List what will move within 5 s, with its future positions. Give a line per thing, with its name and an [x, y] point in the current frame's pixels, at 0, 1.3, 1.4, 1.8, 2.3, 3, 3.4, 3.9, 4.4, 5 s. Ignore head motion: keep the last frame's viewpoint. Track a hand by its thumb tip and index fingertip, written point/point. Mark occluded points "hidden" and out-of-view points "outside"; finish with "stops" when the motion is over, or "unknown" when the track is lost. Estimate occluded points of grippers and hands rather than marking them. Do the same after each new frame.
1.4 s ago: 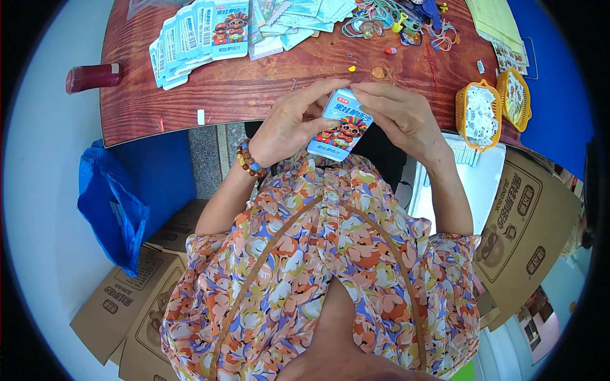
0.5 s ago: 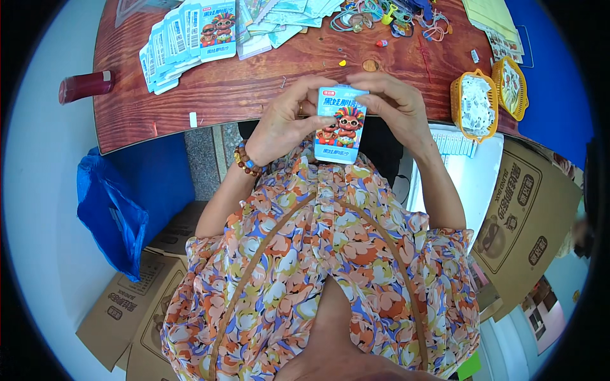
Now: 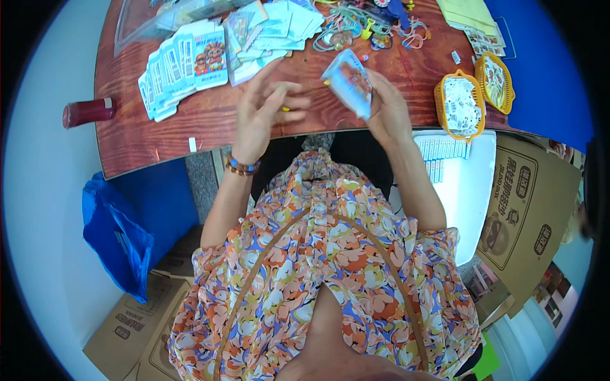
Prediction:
light blue cartoon-printed carton: [349, 84] [295, 86] [287, 85] [271, 94] [264, 93] [279, 83] [286, 78] [279, 81] [309, 70] [301, 71]
pale green card packet: hidden [306, 22] [306, 22] [306, 22] [280, 20] [302, 69] hidden hidden hidden hidden
small trinket on a pink cord: [342, 40] [354, 39] [351, 47] hidden hidden hidden [348, 52] [356, 53] [356, 52] [362, 50]
left hand: [296, 95]/[286, 61] [306, 113]/[276, 72] [300, 112]/[268, 74] [286, 118]/[249, 82] [281, 115]/[243, 80] [293, 102]/[260, 63] [294, 101]/[260, 63] [291, 103]/[257, 68] [311, 94]/[285, 54] [304, 96]/[277, 57]
right hand: [365, 76]/[351, 68] [362, 45]/[358, 43] [363, 48]/[360, 44] [280, 21]/outside [295, 13]/[299, 7] [320, 45]/[318, 41] [354, 38]/[348, 28] [351, 41]/[353, 40] [378, 18]/[371, 19] [368, 47]/[369, 49]

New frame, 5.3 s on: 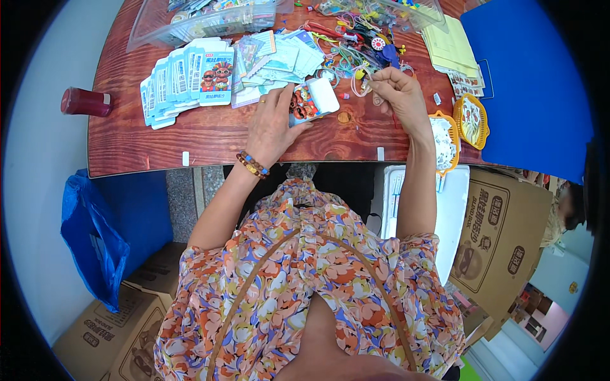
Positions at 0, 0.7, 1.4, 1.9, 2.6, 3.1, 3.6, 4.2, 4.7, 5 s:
light blue cartoon-printed carton: [311, 102] [314, 101] [328, 110] [363, 138] [363, 138] [379, 145] [380, 143] [397, 135] [390, 129] [383, 131]
small trinket on a pink cord: [361, 83] [330, 87] hidden hidden hidden hidden hidden hidden hidden hidden
small white sachet: hidden hidden hidden hidden hidden hidden [443, 140] [413, 128] hidden hidden
left hand: [305, 124]/[292, 84] [312, 126]/[297, 84] [329, 136]/[315, 95] [356, 161]/[359, 117] [355, 161]/[357, 116] [366, 165]/[379, 121] [366, 163]/[378, 119] [382, 152]/[394, 114] [381, 149]/[383, 108] [374, 151]/[375, 109]
right hand: [372, 81]/[370, 81] [330, 83]/[327, 78] [422, 115]/[420, 106] [440, 144]/[443, 144] [440, 143]/[441, 145] [436, 142]/[436, 140] [444, 139]/[442, 140] [420, 130]/[416, 128] [472, 127]/[471, 123] [460, 115]/[467, 115]

